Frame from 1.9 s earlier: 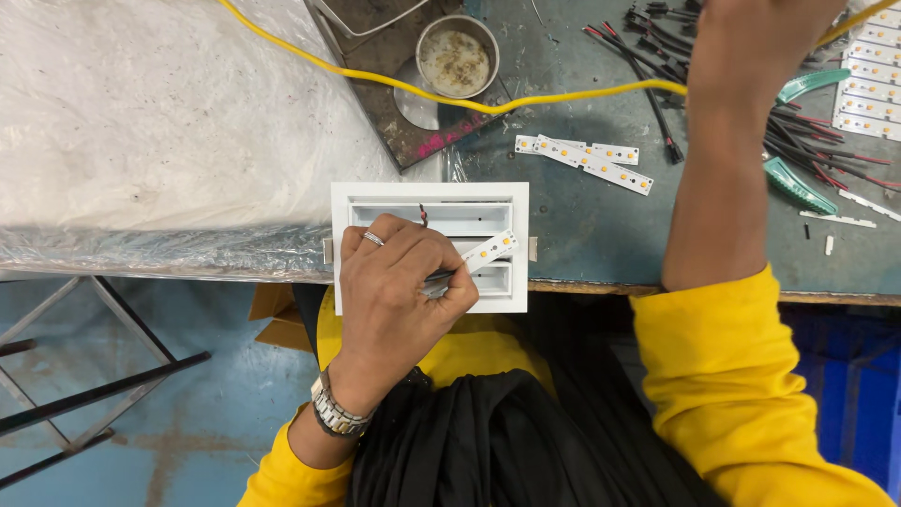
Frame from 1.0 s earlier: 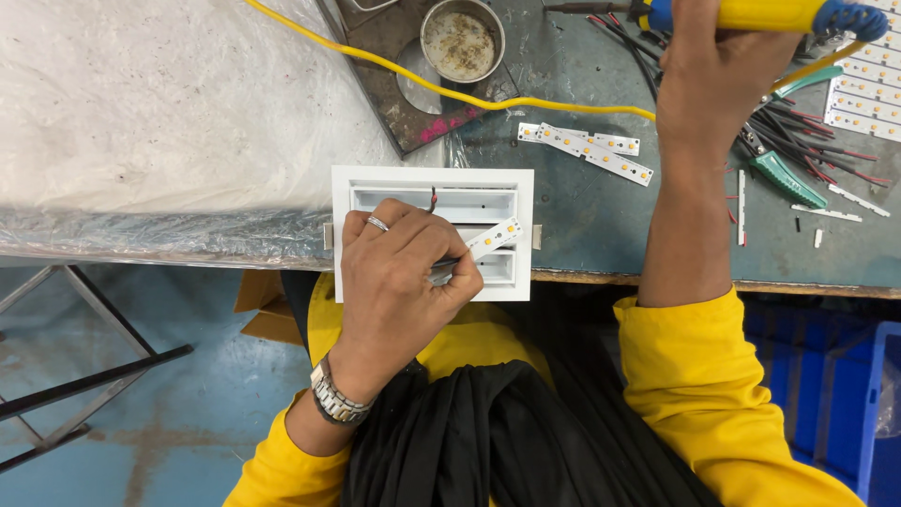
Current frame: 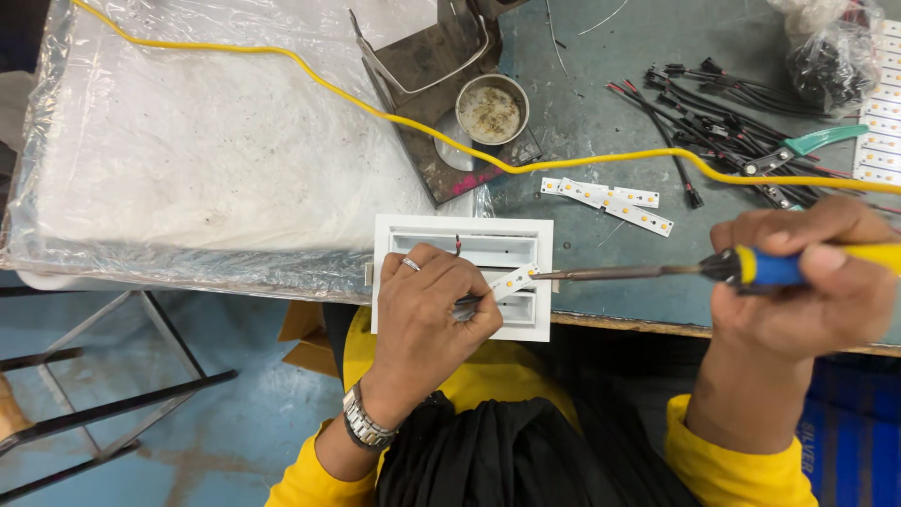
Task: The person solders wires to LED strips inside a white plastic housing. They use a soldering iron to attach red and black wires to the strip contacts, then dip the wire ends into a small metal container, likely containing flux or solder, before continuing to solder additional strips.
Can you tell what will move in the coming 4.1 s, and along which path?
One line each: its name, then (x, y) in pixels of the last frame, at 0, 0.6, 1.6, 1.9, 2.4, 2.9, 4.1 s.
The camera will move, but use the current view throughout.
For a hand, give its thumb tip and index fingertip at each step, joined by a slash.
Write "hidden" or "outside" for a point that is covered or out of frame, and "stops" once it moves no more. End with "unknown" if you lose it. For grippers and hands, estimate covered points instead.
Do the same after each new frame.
yellow and blue soldering iron: (781, 266) (709, 319) (689, 342) (684, 338) (703, 322) (681, 316) (676, 310)
white LED strip with wire: (496, 290) (495, 288) (483, 286) (481, 284) (480, 278) (482, 273) (477, 269)
left hand: (484, 296)/(475, 301) (479, 296)/(470, 300) (464, 294)/(458, 298) (461, 292)/(457, 296) (458, 284)/(457, 289) (461, 280)/(458, 284) (459, 276)/(456, 279)
right hand: (830, 255)/(785, 265) (695, 325)/(675, 302) (652, 341)/(644, 320) (642, 339)/(635, 315) (666, 328)/(652, 300) (643, 319)/(632, 296) (635, 311)/(625, 287)

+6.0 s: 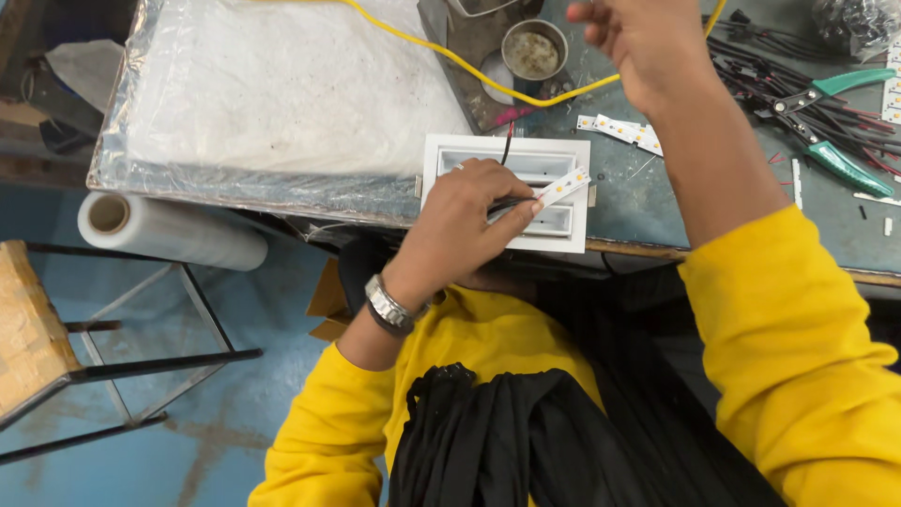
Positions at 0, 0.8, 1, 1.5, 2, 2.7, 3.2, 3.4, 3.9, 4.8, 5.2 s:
white plastic light housing: (505, 193) (504, 197) (501, 196) (487, 198) (485, 197) (491, 194) (487, 181) (487, 182) (486, 186) (468, 212) (466, 234)
white LED strip with wire: (542, 197) (538, 225) (538, 225) (521, 226) (521, 232) (533, 238) (533, 261) (523, 262) (504, 212) (377, 236) (352, 249)
black cable with red and black ends: (507, 145) (507, 145) (507, 145) (500, 142) (500, 148) (513, 148) (513, 125) (514, 123) (510, 130) (500, 184) (496, 205)
left hand: (533, 208)/(523, 202) (422, 222)/(411, 210) (433, 267)/(406, 243) (423, 234)/(416, 194) (405, 205)/(408, 194) (411, 198)/(414, 187) (410, 178)/(412, 171) (410, 174)/(414, 166) (409, 179)/(403, 156) (398, 191)/(404, 161) (393, 164)/(417, 168)
right hand: outside (555, 254)/(542, 163) (552, 276)/(530, 163) (530, 263)/(515, 162) (544, 254)/(540, 193) (555, 255)/(560, 219) (560, 267)/(563, 243) (560, 260)/(557, 242) (550, 201)/(539, 194) (437, 251)/(417, 189) (549, 191)/(557, 145)

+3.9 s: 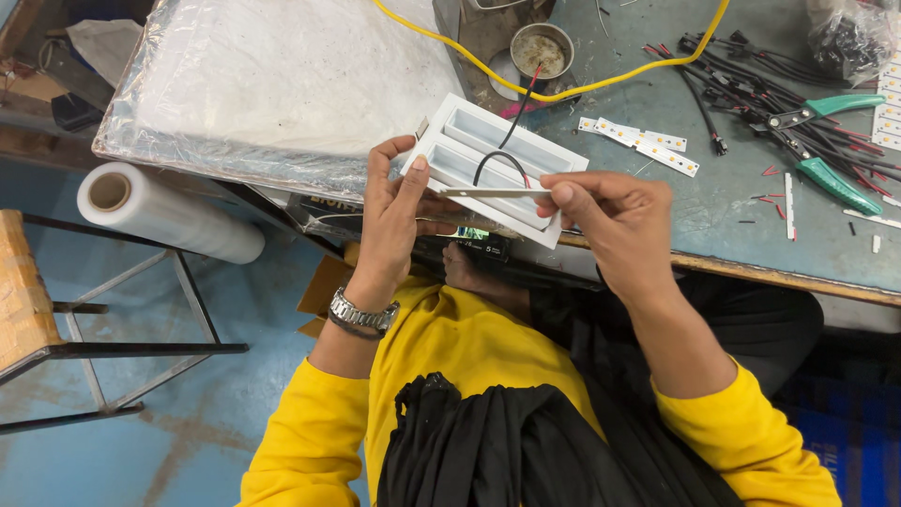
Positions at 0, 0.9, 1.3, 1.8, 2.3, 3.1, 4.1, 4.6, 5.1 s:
white plastic light housing: (494, 170) (474, 195) (472, 219) (462, 202) (441, 177) (424, 170) (416, 139) (421, 152) (421, 152)
white LED strip with wire: (510, 193) (384, 212) (359, 225) (375, 121) (381, 73) (349, 196) (305, 91) (334, 146) (334, 146)
black cable with red and black ends: (521, 111) (508, 167) (503, 189) (524, 180) (496, 162) (478, 118) (455, 93) (436, 118) (456, 164)
left hand: (419, 160)/(415, 139) (408, 171)/(416, 144) (405, 146)/(428, 153) (471, 120)/(484, 124) (478, 102)/(478, 109) (468, 143)/(466, 110) (449, 108)/(451, 109) (428, 129)/(435, 123) (451, 169)/(453, 168)
right hand: (556, 188)/(546, 182) (442, 224)/(427, 162) (556, 179)/(566, 135) (512, 199)/(506, 189) (483, 175)/(479, 173) (467, 137)/(466, 144) (457, 186)/(467, 152) (509, 162)/(517, 105) (552, 85)/(582, 13)

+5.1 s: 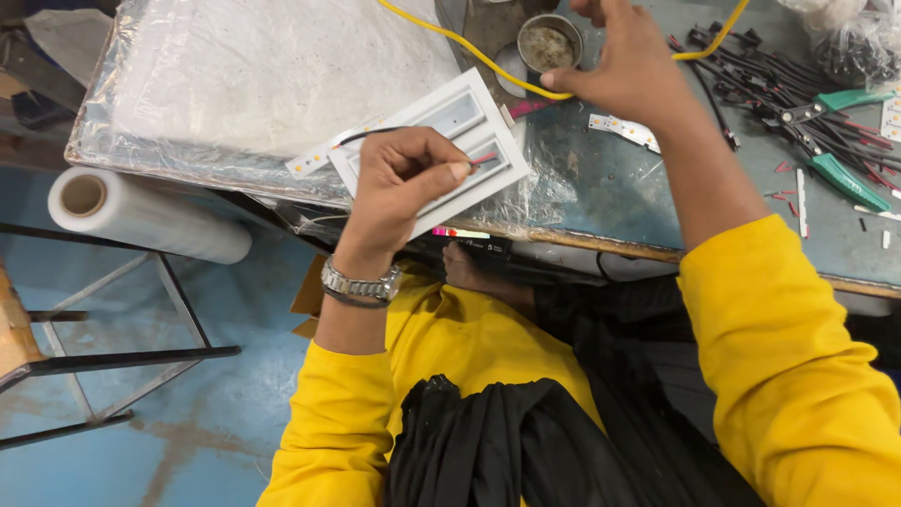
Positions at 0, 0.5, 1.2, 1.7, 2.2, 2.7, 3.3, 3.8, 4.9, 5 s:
small round metal flux tin: (549, 45) (594, 91) (600, 203) (573, 214) (598, 172) (592, 172) (594, 174) (595, 172) (589, 183) (591, 182)
black cable with red and black ends: (466, 165) (498, 159) (518, 169) (506, 170) (516, 182) (521, 184) (522, 180) (521, 186) stops
left hand: (458, 170)/(460, 168) (501, 164)/(502, 157) (526, 174)/(527, 168) (516, 175)/(515, 172) (524, 184)/(514, 188) (528, 188)/(520, 190) (530, 184)/(522, 187) (528, 187)/(520, 192) stops
right hand: (555, 78)/(586, 3) (572, 139)/(641, 20) (591, 261)/(671, 135) (564, 264)/(648, 144) (565, 224)/(679, 135) (561, 229)/(678, 136) (562, 229)/(674, 140) (564, 225)/(671, 140) (564, 229)/(655, 163) (563, 229)/(659, 158)

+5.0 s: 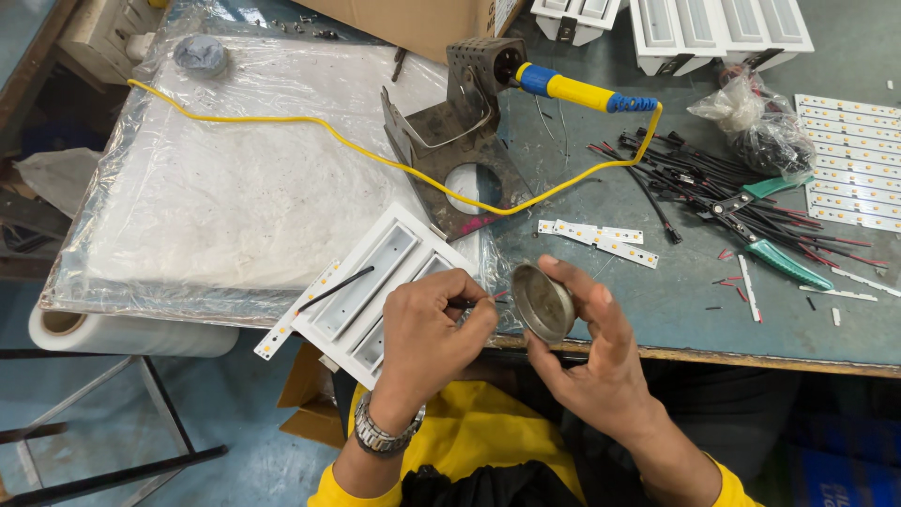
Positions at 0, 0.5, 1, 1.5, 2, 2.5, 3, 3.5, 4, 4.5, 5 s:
small round metal flux tin: (542, 303) (555, 285) (546, 288) (549, 278) (549, 278) (540, 307) (558, 287) (505, 171) (491, 184) stops
black cable with red and black ends: (476, 303) (481, 297) (484, 295) (485, 294) (485, 301) (474, 292) (473, 288) (453, 270) (455, 284) (449, 293) (452, 294)
left hand: (484, 305)/(479, 306) (489, 302)/(486, 296) (493, 304)/(488, 298) (493, 306)/(491, 295) (491, 303)/(487, 302) (481, 294)/(476, 293) (480, 289)/(477, 288) (457, 269)/(452, 280) (457, 281)/(448, 291) (449, 293)/(443, 297) (452, 295)/(443, 300)
right hand: (528, 335)/(598, 288) (545, 329)/(644, 226) (541, 325)/(631, 214) (543, 313)/(634, 205) (542, 318)/(625, 222) (540, 339)/(591, 270) (550, 322)/(615, 234) (488, 175)/(520, 98) (466, 180)/(505, 95) (460, 184)/(505, 82) (495, 182)/(527, 102)

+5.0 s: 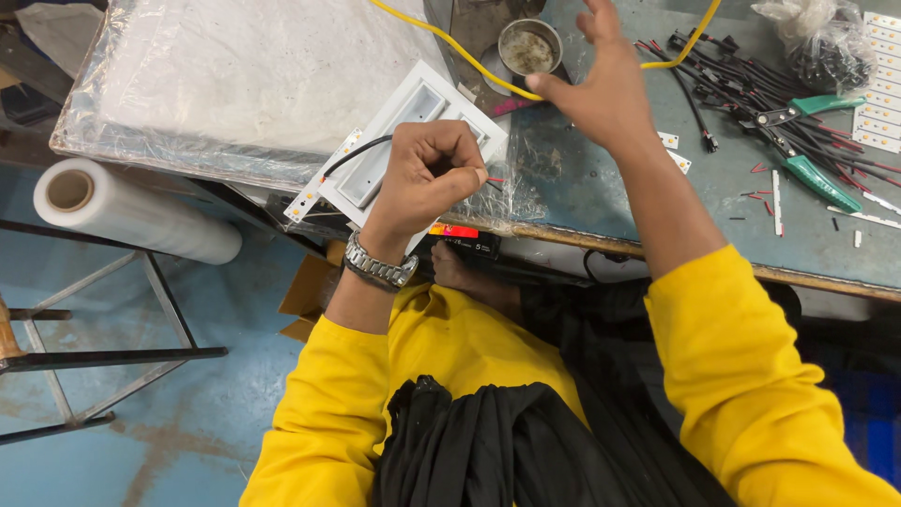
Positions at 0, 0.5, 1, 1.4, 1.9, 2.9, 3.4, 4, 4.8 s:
white plastic light housing: (412, 152) (412, 152) (406, 169) (424, 178) (424, 174) (441, 174) stops
white LED strip with wire: (322, 176) (322, 176) (322, 173) (316, 116) (322, 102) (346, 100) stops
black cable with red and black ends: (476, 176) (474, 182) (477, 190) (483, 196) (447, 204) (461, 183) (476, 194) (484, 204) (468, 177)
left hand: (477, 176)/(466, 182) (479, 180)/(467, 186) (484, 190)/(470, 196) (487, 199)/(479, 203) (450, 206)/(448, 207) (462, 188)/(460, 186) (479, 201)/(480, 194) (492, 209)/(493, 201) (469, 185)/(470, 174)
right hand: (529, 78)/outside (431, 101)/(405, 74) (402, 136)/(378, 116) (425, 131)/(415, 104) (429, 137)/(420, 111) (503, 145)/(492, 107) (517, 196)/(513, 158) (604, 171)/(611, 142) (653, 176)/(659, 139)

